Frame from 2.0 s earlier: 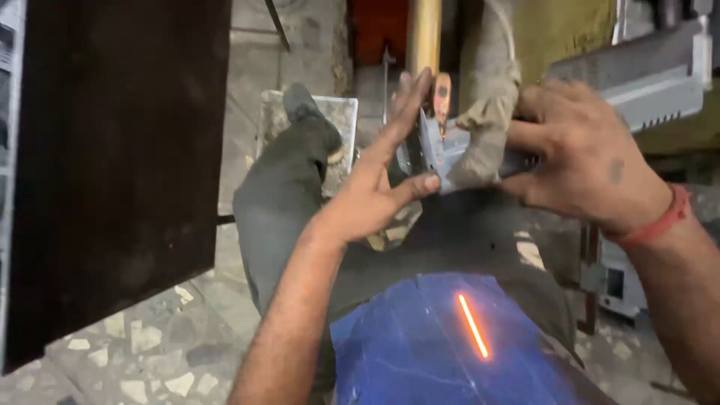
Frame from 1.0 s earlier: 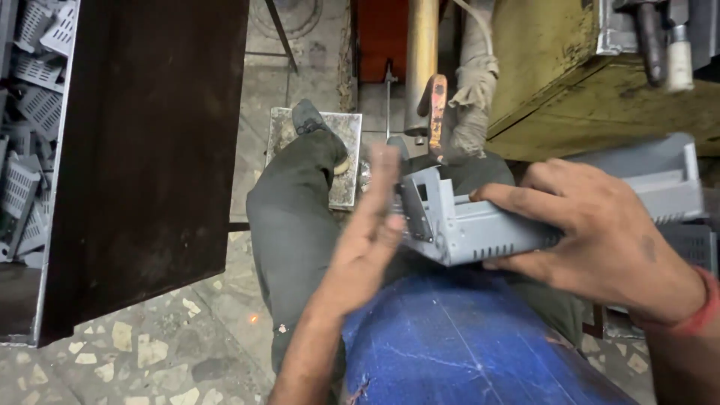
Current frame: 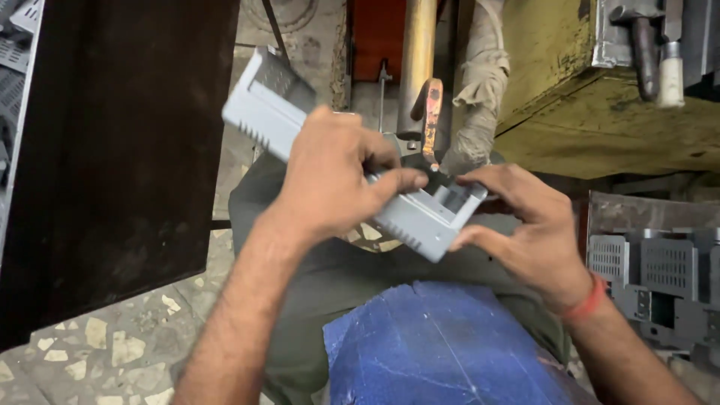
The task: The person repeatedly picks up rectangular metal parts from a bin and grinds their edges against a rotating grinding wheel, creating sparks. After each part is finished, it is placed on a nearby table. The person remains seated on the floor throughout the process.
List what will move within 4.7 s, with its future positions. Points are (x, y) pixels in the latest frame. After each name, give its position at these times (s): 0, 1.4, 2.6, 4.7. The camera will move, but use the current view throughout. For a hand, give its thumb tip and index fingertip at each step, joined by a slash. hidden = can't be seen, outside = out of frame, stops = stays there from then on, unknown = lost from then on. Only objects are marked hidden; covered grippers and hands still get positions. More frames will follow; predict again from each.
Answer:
grey metal casing with vented end plate: (351, 160) (367, 107) outside hidden
left hand: (424, 181)/(390, 177) (430, 118)/(390, 108) (307, 289)/(324, 276) (111, 126)/(114, 114)
right hand: (451, 248)/(462, 178) (470, 162)/(472, 133) outside unknown

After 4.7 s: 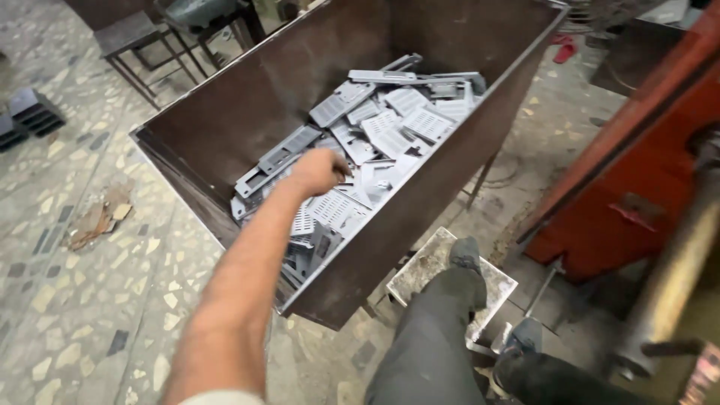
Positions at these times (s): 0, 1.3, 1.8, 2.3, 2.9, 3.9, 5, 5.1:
grey metal casing with embossed circles: hidden hidden hidden outside (638, 371) (694, 366) (717, 368) (706, 364)
small grey vented end plate: hidden (304, 204) (348, 303) outside (459, 364) (565, 344) (609, 327) (599, 333)
left hand: (340, 181)/(347, 174) (299, 173)/(299, 165) (326, 255)/(309, 251) (391, 349)/(409, 357) (457, 325)/(485, 332) (598, 391)/(552, 284) (635, 380)/(590, 268) (628, 389)/(578, 271)

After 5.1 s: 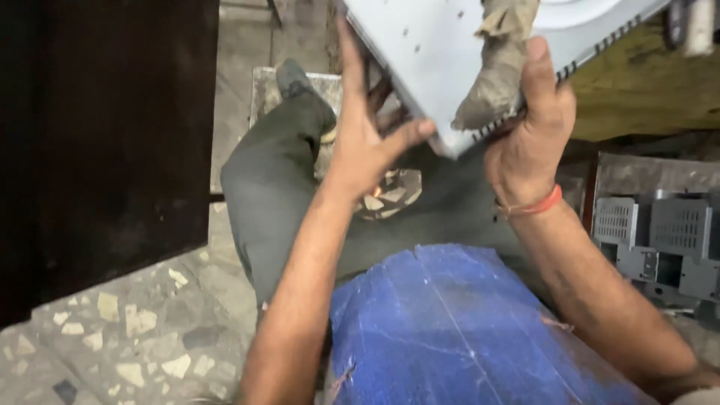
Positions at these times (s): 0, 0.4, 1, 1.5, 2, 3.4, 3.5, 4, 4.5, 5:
grey metal casing with embossed circles: (484, 39) (456, 45) (510, 25) (498, 15) (487, 31) (442, 68) (435, 75) (480, 109) (541, 98) (548, 97)
small grey vented end plate: (388, 84) (426, 170) hidden hidden hidden (413, 168) (403, 170) (392, 136) (399, 127) (405, 121)
left hand: (428, 124)/(343, 27) (337, 143)/(332, 82) (402, 145)/(401, 90) (380, 148)/(388, 86) (355, 145)/(369, 82) (359, 127)/(360, 75) (383, 131)/(367, 71) (421, 143)/(394, 60) (427, 156)/(414, 63) (428, 152)/(415, 72)
right hand: (548, 49)/(509, 38) (542, 51)/(508, 46) outside outside (575, 15)/outside (486, 105)/(450, 103) (469, 131)/(468, 112) (444, 169)/(444, 77) (472, 172)/(471, 106) (479, 170)/(480, 104)

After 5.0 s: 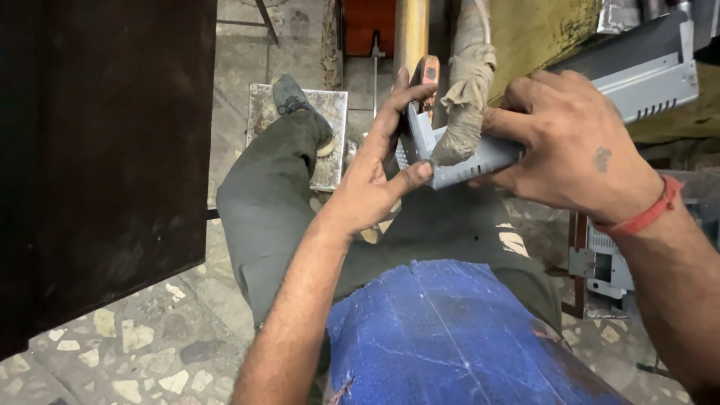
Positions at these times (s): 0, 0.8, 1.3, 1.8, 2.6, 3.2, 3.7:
grey metal casing with embossed circles: (551, 118) (565, 110) (542, 154) (418, 283) (334, 115) (346, 72) (341, 69)
small grey vented end plate: (412, 141) (417, 140) (409, 192) (400, 264) (459, 173) hidden hidden
left hand: (436, 172)/(421, 94) (430, 158)/(426, 93) (384, 179)/(377, 120) (288, 258)/(309, 228) (426, 139)/(391, 136) (426, 89)/(397, 79) (417, 85)/(384, 81)
right hand: (484, 186)/(485, 124) (505, 164)/(501, 123) (500, 231)/(495, 164) (566, 280)/(518, 167) (446, 199)/(464, 141) (442, 153)/(456, 111) (471, 123)/(464, 102)

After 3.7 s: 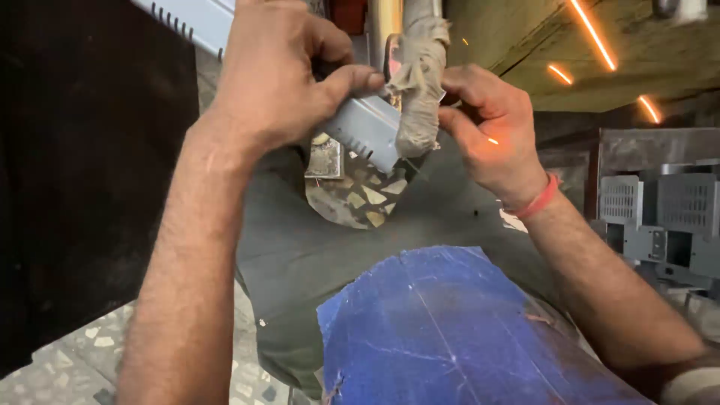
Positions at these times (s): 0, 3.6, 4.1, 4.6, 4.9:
grey metal casing with embossed circles: hidden hidden hidden outside (457, 61)
small grey vented end plate: hidden hidden outside (147, 259) (272, 309)
left hand: (375, 81)/(341, 78) (42, 219)/(32, 211) outside (151, 289)/(167, 264) (301, 298)/(313, 289)

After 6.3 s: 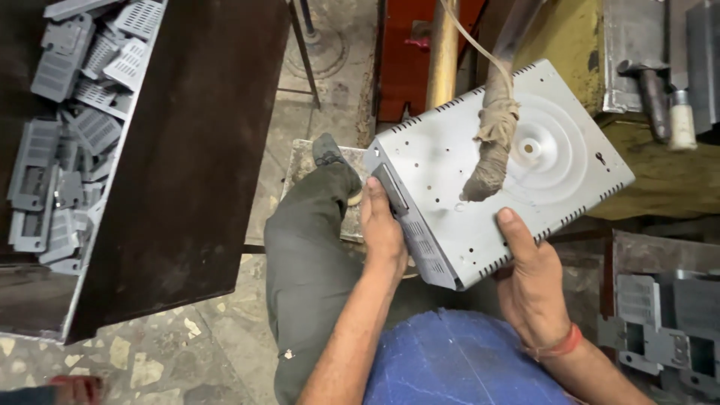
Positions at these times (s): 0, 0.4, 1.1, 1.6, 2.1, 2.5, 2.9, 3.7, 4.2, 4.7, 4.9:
grey metal casing with embossed circles: (497, 172) (495, 149) (520, 109) (520, 121) (525, 115) (523, 112) (522, 110) (495, 120) (462, 111) stops
small grey vented end plate: (411, 223) (411, 205) (418, 146) (427, 189) hidden hidden hidden (466, 224) (424, 213) (410, 210) (411, 207)
left hand: (371, 183)/(389, 169) (418, 207)/(372, 162) (451, 195)/(396, 109) (436, 209)/(373, 143) (418, 211)/(430, 164) (419, 209)/(436, 164) (419, 205)/(427, 161) (385, 205)/(390, 160) (360, 189)/(354, 142) (355, 181)/(352, 134) (351, 178)/(347, 130)
right hand: (507, 214)/(489, 198) (509, 199)/(488, 187) (517, 149)/(500, 136) (546, 155)/(528, 128) (595, 117)/(568, 109) (590, 110)/(561, 102) (588, 108)/(555, 98) (553, 125)/(515, 106) (527, 121)/(502, 115) (524, 119)/(500, 117) (522, 121)/(497, 122)

